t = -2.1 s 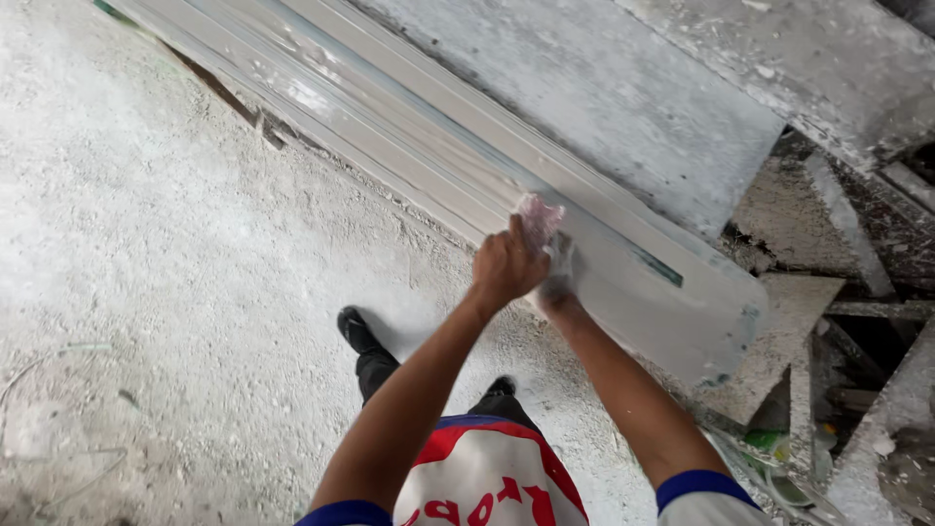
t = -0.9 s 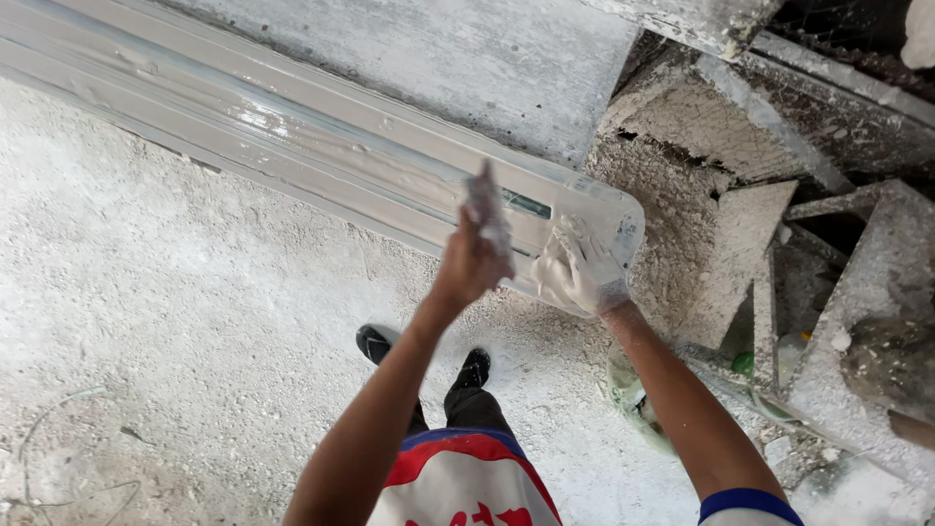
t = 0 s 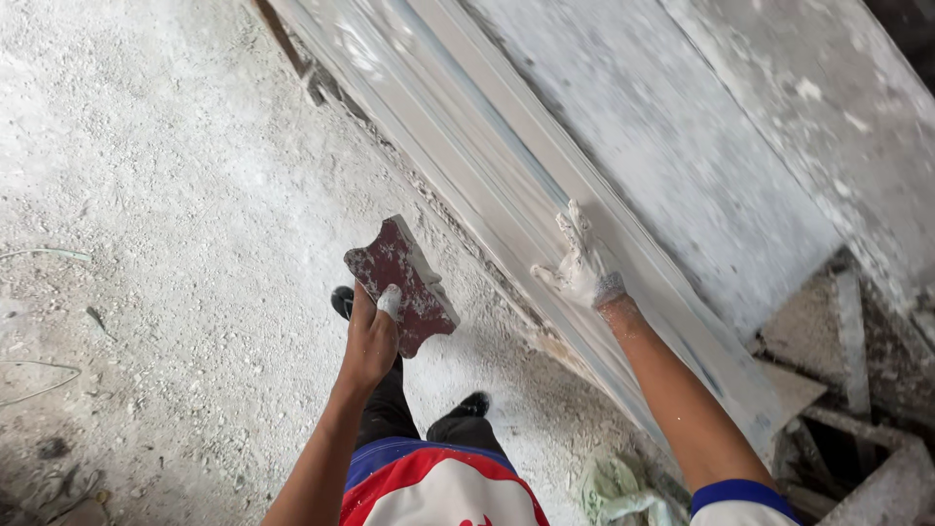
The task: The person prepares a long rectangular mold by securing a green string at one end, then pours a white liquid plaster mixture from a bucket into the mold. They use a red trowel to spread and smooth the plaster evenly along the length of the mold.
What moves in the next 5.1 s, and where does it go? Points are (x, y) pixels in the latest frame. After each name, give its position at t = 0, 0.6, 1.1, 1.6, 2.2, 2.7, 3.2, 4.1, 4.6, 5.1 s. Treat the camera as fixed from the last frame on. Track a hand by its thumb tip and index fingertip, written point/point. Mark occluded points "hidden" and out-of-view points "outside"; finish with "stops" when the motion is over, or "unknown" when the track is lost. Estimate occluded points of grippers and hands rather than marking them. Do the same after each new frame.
red plastic trowel: (400, 286) (151, 13) outside outside outside outside outside outside outside outside
left hand: (383, 297)/(386, 258) (139, 16)/(142, 2) outside outside outside outside outside outside outside outside
right hand: (534, 264)/(561, 209) (376, 13)/outside outside outside outside outside outside outside outside outside

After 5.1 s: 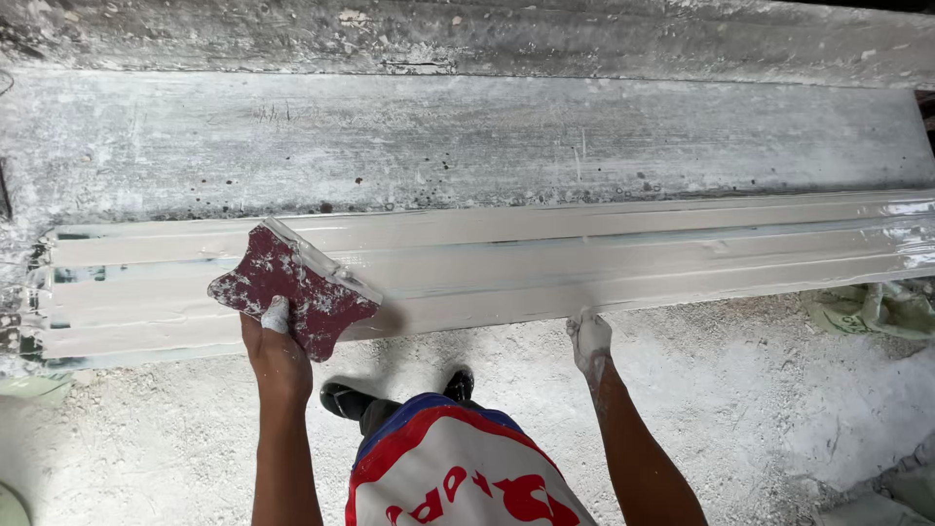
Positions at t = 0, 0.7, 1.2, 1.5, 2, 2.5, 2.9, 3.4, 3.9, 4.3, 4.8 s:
red plastic trowel: (295, 289) (275, 369) (326, 393) (339, 409) (335, 412) (332, 407) (333, 398) (363, 392) (281, 463) outside (73, 525)
left hand: (281, 305)/(267, 276) (262, 382)/(262, 360) (317, 411)/(310, 390) (329, 431)/(314, 404) (331, 448)/(305, 412) (328, 429)/(307, 407) (325, 428)/(297, 402) (376, 441)/(364, 401) (286, 523)/(292, 493) outside outside
right hand: (584, 307)/(578, 316) (507, 214)/(521, 205) (511, 209)/(523, 213) (511, 203)/(524, 208) (507, 196)/(522, 203) (499, 192)/(518, 199) (495, 172)/(513, 183) (394, 333)/(385, 352) (262, 420)/(275, 427) outside outside

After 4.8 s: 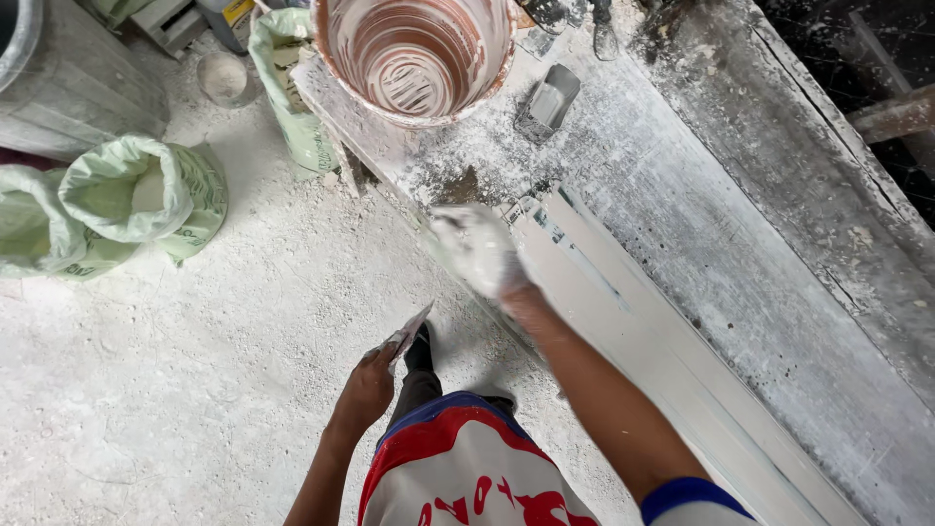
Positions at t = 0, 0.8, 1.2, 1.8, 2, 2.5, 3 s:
red plastic trowel: (408, 330) (426, 303) (435, 301) (439, 298) (440, 296) (444, 292) (520, 260)
left hand: (386, 367)/(391, 344) (400, 341)/(407, 316) (407, 339)/(417, 310) (410, 336)/(421, 308) (410, 334)/(422, 307) (413, 331)/(425, 302) (490, 309)/(498, 270)
right hand: (458, 222)/(447, 219) (527, 278)/(511, 256) (521, 274)/(509, 257) (506, 261)/(510, 257) (526, 263)/(527, 252) (539, 256)/(539, 239) (545, 251)/(556, 247)

